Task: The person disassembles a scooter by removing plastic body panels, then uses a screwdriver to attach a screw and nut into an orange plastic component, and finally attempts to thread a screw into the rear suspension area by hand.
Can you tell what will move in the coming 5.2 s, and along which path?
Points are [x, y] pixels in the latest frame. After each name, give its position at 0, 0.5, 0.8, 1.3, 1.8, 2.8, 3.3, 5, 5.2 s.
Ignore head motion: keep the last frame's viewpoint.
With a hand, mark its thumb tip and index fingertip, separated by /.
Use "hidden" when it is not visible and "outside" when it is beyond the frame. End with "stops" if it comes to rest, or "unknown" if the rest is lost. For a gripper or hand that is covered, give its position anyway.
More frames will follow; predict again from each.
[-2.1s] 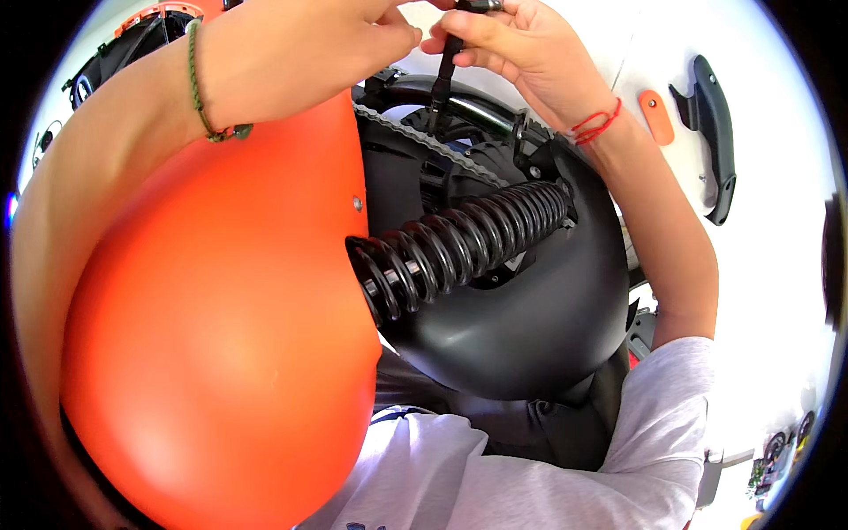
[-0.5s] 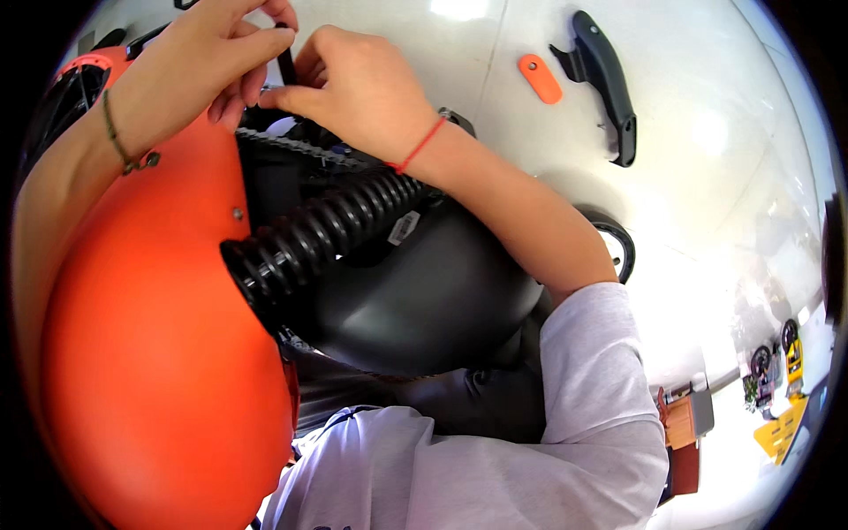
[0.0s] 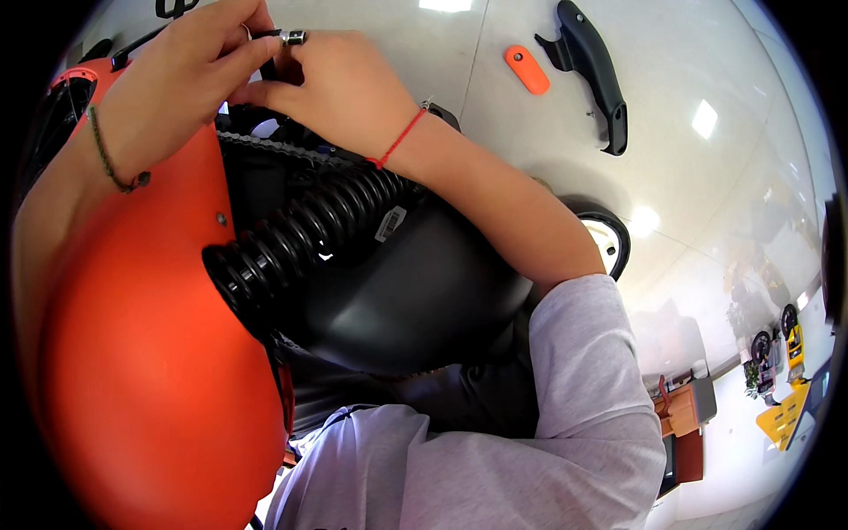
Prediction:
black L-shaped socket screwdriver: [270, 64] [285, 69] [297, 65] [292, 61] [288, 72] [279, 69] [287, 76] [281, 69] [299, 70]
left hand: [269, 45]/[264, 45] [264, 50]/[284, 29] [280, 55]/[286, 43] [278, 55]/[266, 52] [287, 64]/[267, 42] [282, 36]/[277, 38] [304, 29]/[288, 39] [295, 34]/[299, 28] [300, 30]/[276, 39]
right hand: [254, 95]/[289, 90] [273, 85]/[269, 92] [269, 99]/[304, 81] [266, 105]/[263, 100] [261, 101]/[271, 98] [272, 79]/[273, 83] [284, 84]/[293, 76] [266, 88]/[269, 79] [283, 79]/[279, 71]

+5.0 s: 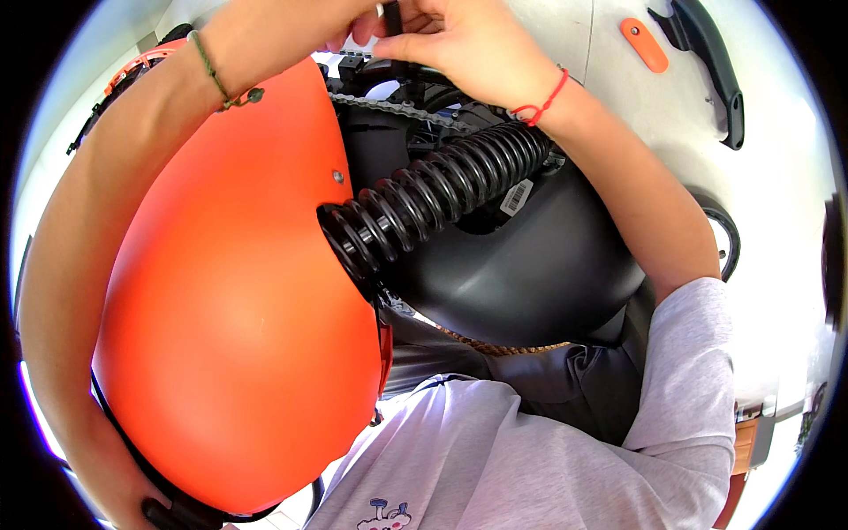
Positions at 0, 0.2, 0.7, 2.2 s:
black L-shaped socket screwdriver: [396, 29] [414, 31] [404, 50] [398, 53]
left hand: outside outside/[385, 1] outside [416, 3]/outside
right hand: [381, 48]/[383, 41] [398, 40]/[391, 34] [390, 52]/[387, 33] [396, 45]/[398, 27]

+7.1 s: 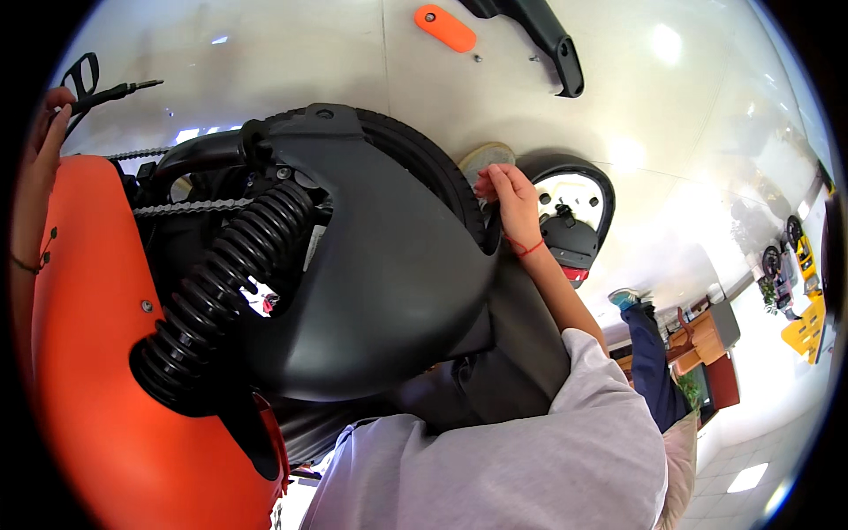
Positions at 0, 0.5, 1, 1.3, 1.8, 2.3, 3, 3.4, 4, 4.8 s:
black L-shaped socket screwdriver: hidden [97, 106] [148, 452] [203, 519] [245, 457] [273, 449] [299, 428] [313, 421] [323, 437] [353, 453]
black plastic rear fender: [391, 272] [366, 264] [358, 249] [361, 228] [362, 238] [475, 243] [571, 354] [678, 295] [603, 496] outside
right hand: [494, 169]/[483, 172] [485, 224]/[481, 201] [455, 251]/[460, 183] [469, 243]/[484, 194] [486, 239]/[501, 193] [640, 285]/[624, 244] [714, 415]/[700, 384] [735, 379]/[727, 348] [630, 513]/[637, 493] [454, 521]/outside

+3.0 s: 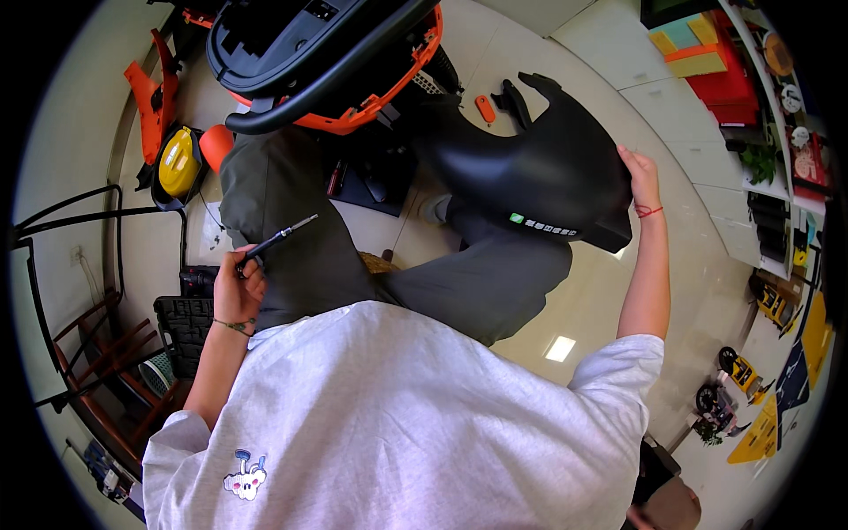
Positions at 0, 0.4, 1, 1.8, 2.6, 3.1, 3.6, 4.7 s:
black L-shaped socket screwdriver: [270, 242] [286, 251] [316, 229] [351, 238] hidden hidden hidden [311, 214]
black plastic rear fender: [543, 166] [580, 139] [601, 173] [534, 171] [458, 242] [427, 249] [467, 254] [524, 326]
left hand: [239, 251]/[253, 247] [257, 255]/[269, 253] [289, 241]/[303, 235] [331, 279]/[353, 265] [348, 232]/[375, 240] [327, 239]/[356, 242] [392, 248]/[416, 243] [296, 237]/[302, 216]
right hand: [620, 148]/[609, 158] [641, 182]/[625, 175] [654, 247]/[639, 229] [485, 282]/[506, 252] [359, 305]/[379, 270] [345, 327]/[371, 284] [391, 318]/[419, 291] [496, 351]/[501, 353]

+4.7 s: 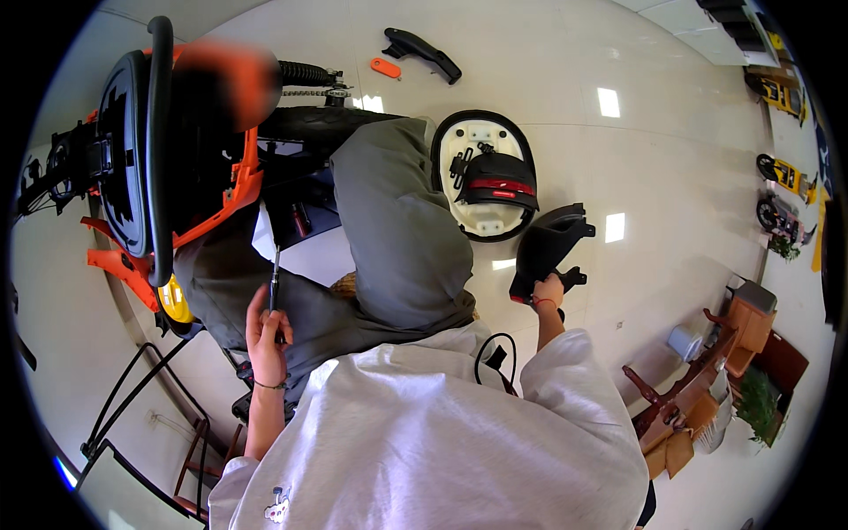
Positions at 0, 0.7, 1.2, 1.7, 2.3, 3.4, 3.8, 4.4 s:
black L-shaped socket screwdriver: [274, 285] [270, 298] [273, 297] [276, 289] [280, 296] [304, 336] [289, 328] [289, 321]
black plastic rear fender: [547, 246] [525, 261] [525, 260] [526, 269] [553, 260] stops
small orange oval plastic cover: [386, 68] [386, 68] [386, 68] [386, 68] [386, 68] [377, 70] [410, 80] [429, 84]
silver screw: hidden hidden hidden hidden hidden [377, 71] [411, 78] hidden
left hand: [274, 313]/[270, 291] [265, 316]/[269, 302] [268, 317]/[271, 305] [271, 307]/[274, 296] [275, 313]/[279, 303] [311, 336]/[300, 352] [300, 331]/[293, 348] [301, 328]/[294, 344]
right hand: [538, 282]/[544, 281] [486, 282]/[487, 285] [482, 298]/[487, 289] [492, 308]/[495, 303] [478, 301]/[477, 306] [381, 79]/[383, 70] [402, 85]/[414, 80] [423, 76]/[438, 79]

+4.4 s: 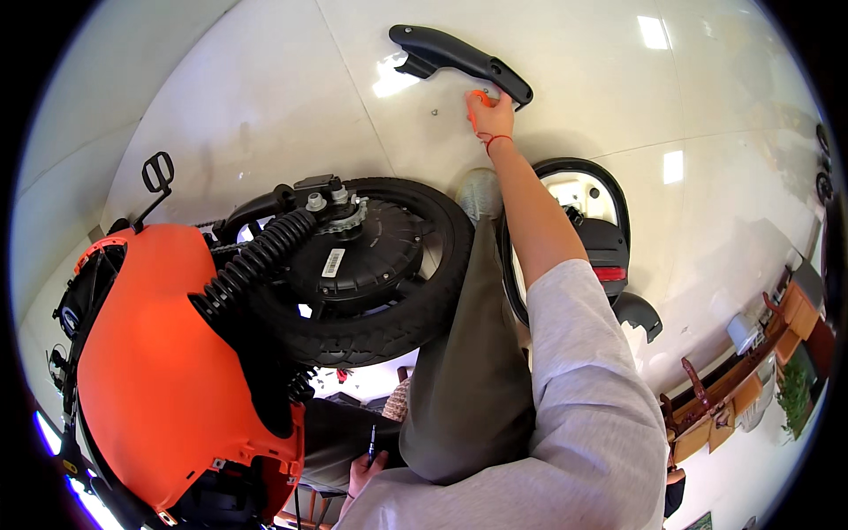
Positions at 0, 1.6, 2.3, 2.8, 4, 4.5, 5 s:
black L-shaped socket screwdriver: [371, 448] [369, 497] [386, 508] [398, 513] [385, 510] [387, 524] [394, 514]
small orange oval plastic cover: [478, 102] outside outside outside outside outside outside
silver screw: hidden outside [408, 527] hidden [409, 515] outside outside
silver screw: [485, 90] hidden outside outside hidden hidden outside
left hand: [383, 453]/[381, 469] [395, 509]/[410, 484] [392, 514]/[413, 509] [410, 522]/[435, 517] [388, 515]/[410, 506] [394, 529]/[414, 520] [404, 526]/[428, 507]
right hand: [468, 95]/[489, 89] outside outside [438, 524]/[431, 523] [435, 521]/[427, 515] outside/[433, 527] [447, 524]/[425, 522]

